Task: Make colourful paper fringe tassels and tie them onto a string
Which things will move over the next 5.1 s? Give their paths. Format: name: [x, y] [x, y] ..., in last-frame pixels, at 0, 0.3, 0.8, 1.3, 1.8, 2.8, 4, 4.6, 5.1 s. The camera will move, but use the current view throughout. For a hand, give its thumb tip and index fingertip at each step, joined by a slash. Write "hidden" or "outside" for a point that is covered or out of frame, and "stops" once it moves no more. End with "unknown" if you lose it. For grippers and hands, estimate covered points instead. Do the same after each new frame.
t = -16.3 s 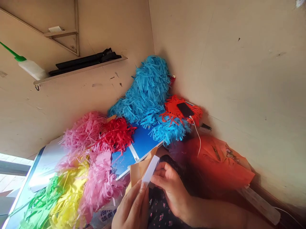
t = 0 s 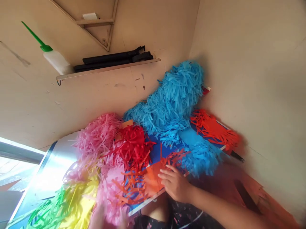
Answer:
orange fringed tissue paper sheet: [154, 176] [155, 174] [155, 172] [155, 171] [160, 167] [156, 167] stops
left hand: [126, 205]/[122, 192] [154, 188]/[159, 181] [146, 173]/[147, 176] [147, 173]/[147, 177] [152, 175]/[155, 177] [148, 172]/[149, 173] [151, 172]/[155, 171] [152, 169]/[153, 170] [150, 171]/[155, 168]
right hand: [164, 186]/[161, 186] [167, 179]/[161, 179] [160, 165]/[160, 166] [160, 164]/[162, 165] [168, 157]/[164, 153] [163, 166]/[164, 166] [159, 167]/[160, 166] stops

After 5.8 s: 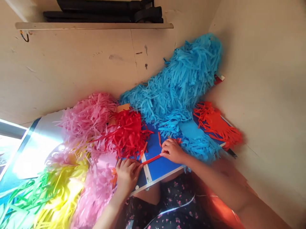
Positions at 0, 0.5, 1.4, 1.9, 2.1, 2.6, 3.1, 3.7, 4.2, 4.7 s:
orange fringed tissue paper sheet: [151, 160] [151, 160] [150, 159] [152, 160] [152, 160] [153, 160] [153, 160] [152, 160] [160, 179] [153, 208]
left hand: [141, 163]/[140, 166] [141, 163]/[139, 167] [147, 161]/[151, 162] [143, 167]/[146, 165] [142, 165]/[142, 166] [143, 164]/[142, 166] [141, 162]/[144, 158] [149, 164]/[152, 165] [149, 180]/[157, 179] [152, 187]/[155, 183]
right hand: [160, 155]/[163, 154] [161, 154]/[164, 154] [152, 158]/[154, 157] [160, 155]/[159, 157] [160, 156]/[161, 157] [162, 155]/[164, 156] [162, 155]/[163, 155] [153, 159]/[155, 161] [155, 179]/[154, 182] [154, 187]/[154, 176]

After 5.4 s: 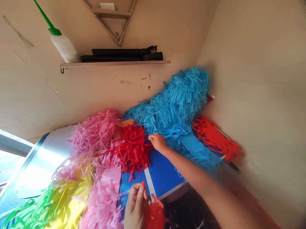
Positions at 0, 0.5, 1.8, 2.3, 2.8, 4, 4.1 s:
orange fringed tissue paper sheet: [153, 211] [149, 216] [160, 202] [168, 208] [172, 217] [177, 223] [174, 221]
thin orange paper strip: [149, 140] [154, 147] [167, 202] [178, 209] [182, 201] hidden hidden
left hand: [140, 188]/[144, 193] [147, 190]/[146, 194] [164, 202]/[163, 206] unknown
right hand: [150, 140]/[148, 141] [159, 148]/[155, 149] [168, 200]/[167, 201] [171, 211]/[171, 206] [183, 206]/[174, 199] [188, 214]/[187, 213] outside

